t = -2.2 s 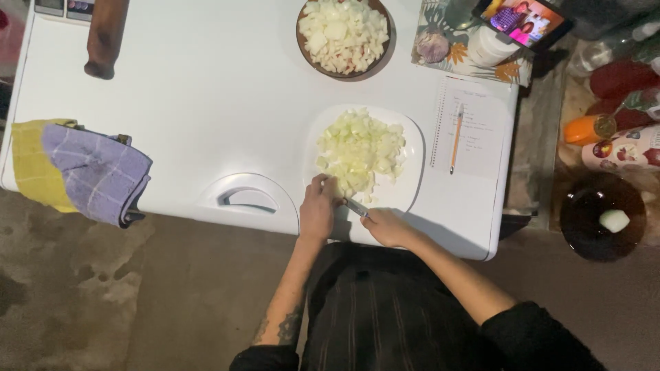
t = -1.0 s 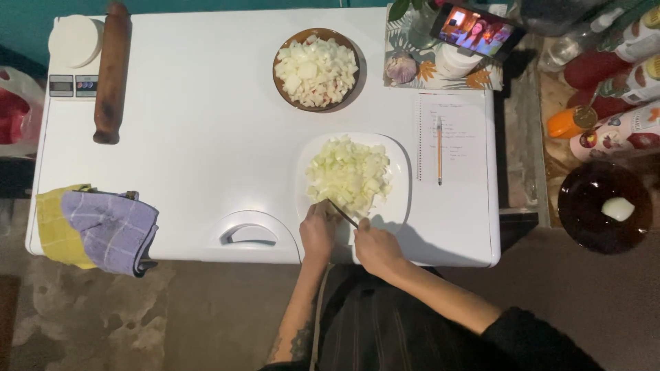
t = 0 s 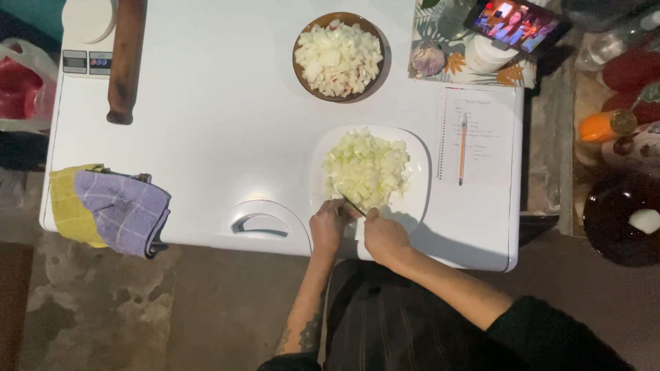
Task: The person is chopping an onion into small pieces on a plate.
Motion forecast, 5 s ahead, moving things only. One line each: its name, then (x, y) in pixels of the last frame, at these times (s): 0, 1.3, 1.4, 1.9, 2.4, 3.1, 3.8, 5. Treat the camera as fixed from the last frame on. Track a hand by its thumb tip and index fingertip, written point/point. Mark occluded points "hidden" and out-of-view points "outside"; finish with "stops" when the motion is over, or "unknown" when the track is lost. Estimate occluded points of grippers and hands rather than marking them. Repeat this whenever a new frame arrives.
blue-handled knife: (356, 207) (392, 204) (397, 203) (386, 196) (583, 227) outside (480, 307) (395, 218)
peeled onion half: (645, 221) (645, 221) (645, 221) (645, 221) (645, 221) (641, 227) (431, 262) (344, 227)
left hand: (347, 211)/(341, 203) (357, 208)/(338, 201) (354, 207)/(338, 200) (351, 214)/(349, 207) (368, 227)/(367, 207) (418, 251)/(411, 234) (437, 290)/(433, 231) (352, 240)/(343, 219)
right hand: (367, 226)/(374, 220) (399, 213)/(408, 207) (409, 210)/(418, 206) (398, 212)/(408, 207) (572, 238)/(587, 230) (636, 238)/outside (438, 274)/(463, 256) (407, 229)/(404, 218)

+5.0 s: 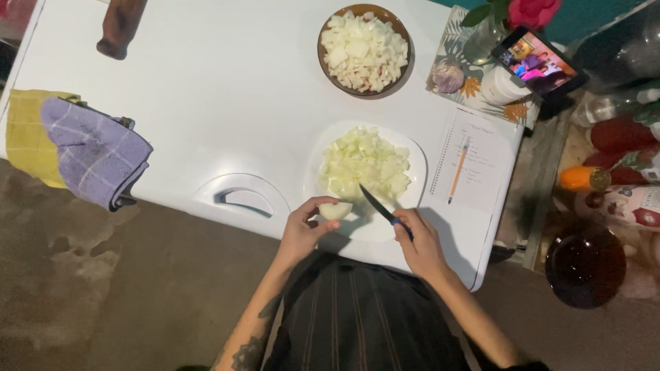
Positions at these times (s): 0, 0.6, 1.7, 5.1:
blue-handled knife: (386, 212) (412, 224) (420, 228) hidden
peeled onion half: (334, 210) (364, 214) (371, 229) (321, 221)
left hand: (340, 224)/(335, 203) (375, 228)/(369, 201) (377, 243)/(380, 216) (330, 226)/(314, 217)
right hand: (395, 225)/(394, 215) (422, 226)/(417, 211) (432, 232)/(420, 219) unknown

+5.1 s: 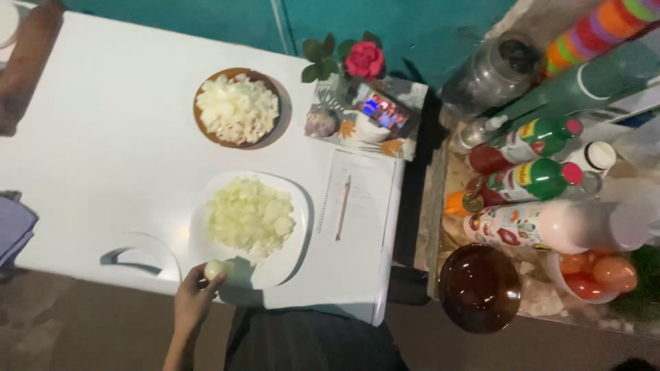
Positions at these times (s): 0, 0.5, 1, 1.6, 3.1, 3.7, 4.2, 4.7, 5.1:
blue-handled knife: hidden (312, 245) (235, 269) (227, 260) (224, 262) (223, 261) (235, 267) (222, 260) (239, 269)
peeled onion half: (216, 270) (208, 261) (212, 259) (213, 256) (216, 261) (218, 258) (214, 257) stops
left hand: (222, 275)/(212, 266) (217, 266)/(202, 255) (216, 269)/(203, 253) (219, 266)/(203, 248) (221, 266)/(206, 256) stops

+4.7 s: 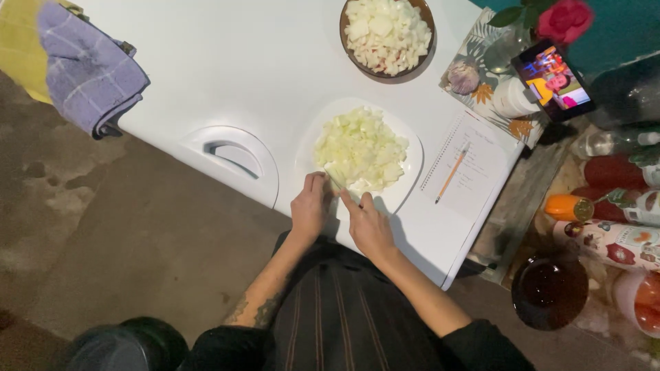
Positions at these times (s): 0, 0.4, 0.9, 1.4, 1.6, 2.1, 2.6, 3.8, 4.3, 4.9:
blue-handled knife: (339, 191) (352, 204) (338, 191) (349, 202) (343, 195) (335, 193) (377, 211) (353, 196) (345, 191) (354, 201)
right hand: (354, 215)/(342, 191) (368, 230)/(357, 209) (351, 211)/(340, 191) (364, 229)/(356, 210) (356, 219)/(347, 200) (352, 212)/(338, 192) (386, 237)/(379, 218) (353, 230)/(357, 205) (344, 225)/(349, 200) (359, 234)/(357, 208)

